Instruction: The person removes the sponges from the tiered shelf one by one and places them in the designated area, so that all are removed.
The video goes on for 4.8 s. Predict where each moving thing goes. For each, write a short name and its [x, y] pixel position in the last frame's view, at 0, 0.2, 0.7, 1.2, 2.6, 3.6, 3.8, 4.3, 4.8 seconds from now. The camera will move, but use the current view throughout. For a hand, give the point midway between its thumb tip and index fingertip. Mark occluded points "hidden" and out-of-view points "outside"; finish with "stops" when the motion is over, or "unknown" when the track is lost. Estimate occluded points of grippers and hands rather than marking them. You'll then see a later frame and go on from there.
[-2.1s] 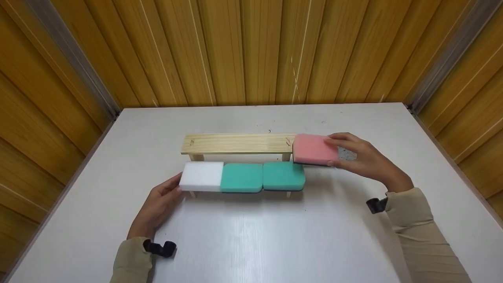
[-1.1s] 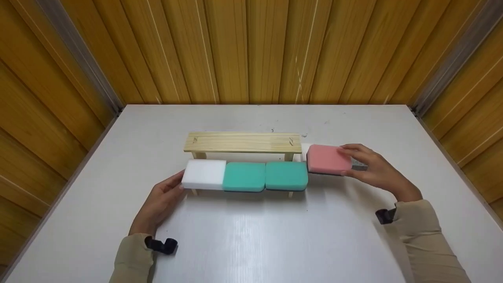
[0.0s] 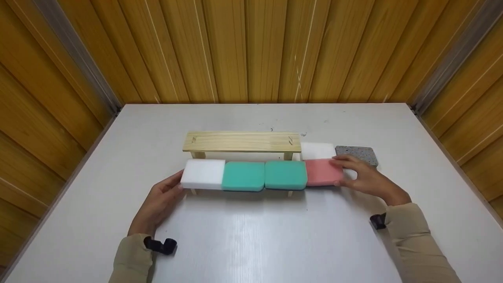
right hand: [336, 176] [336, 176] [337, 178] [337, 178] [321, 171] [298, 179] stops

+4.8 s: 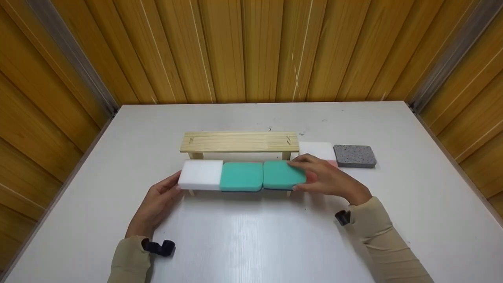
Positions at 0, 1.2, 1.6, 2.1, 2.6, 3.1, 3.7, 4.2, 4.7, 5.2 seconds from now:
green sponge: [284, 175] [297, 174] [303, 173] [312, 171] [321, 170] [331, 169] [342, 168] [348, 169] [354, 169] [363, 168]
right hand: [296, 179] [308, 178] [314, 178] [323, 175] [333, 174] [344, 172] [353, 172] [360, 173] [365, 174] [374, 172]

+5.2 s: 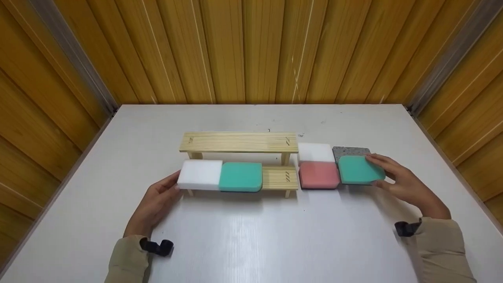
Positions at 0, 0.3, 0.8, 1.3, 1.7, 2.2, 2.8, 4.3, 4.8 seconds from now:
green sponge: [362, 170] [364, 170] [363, 174] [361, 176] stops
right hand: [373, 174] [375, 174] [374, 177] [372, 179] [372, 181] [371, 181] [371, 177] [350, 159] [329, 160]

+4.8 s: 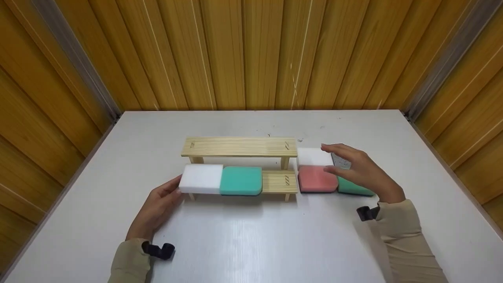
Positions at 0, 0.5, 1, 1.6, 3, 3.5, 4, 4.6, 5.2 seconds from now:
green sponge: [240, 180] [240, 180] [240, 180] [240, 180] [241, 180] [243, 181] [250, 182] [262, 184] [273, 186]
right hand: [327, 163] [309, 165] [292, 169] [267, 176] [250, 184] [252, 183] [259, 185] [271, 187] [282, 190]

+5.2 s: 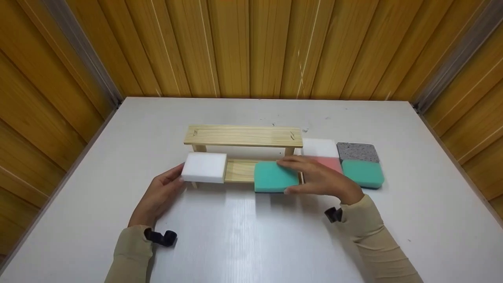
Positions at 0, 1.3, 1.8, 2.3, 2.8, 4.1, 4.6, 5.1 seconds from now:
green sponge: [277, 177] [301, 178] [309, 181] [318, 183] [324, 184] [325, 191] stops
right hand: [286, 180] [309, 182] [318, 185] [327, 188] [331, 188] [333, 195] stops

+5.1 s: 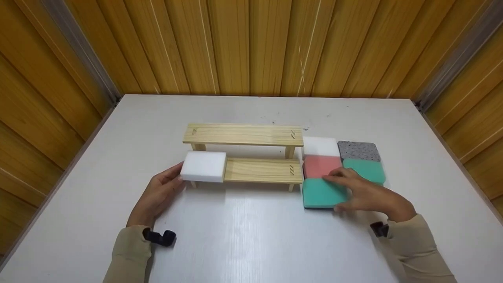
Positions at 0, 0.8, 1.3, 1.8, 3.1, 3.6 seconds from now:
right hand: [333, 196] [333, 197] [332, 194] [331, 185] [293, 169] [267, 165]

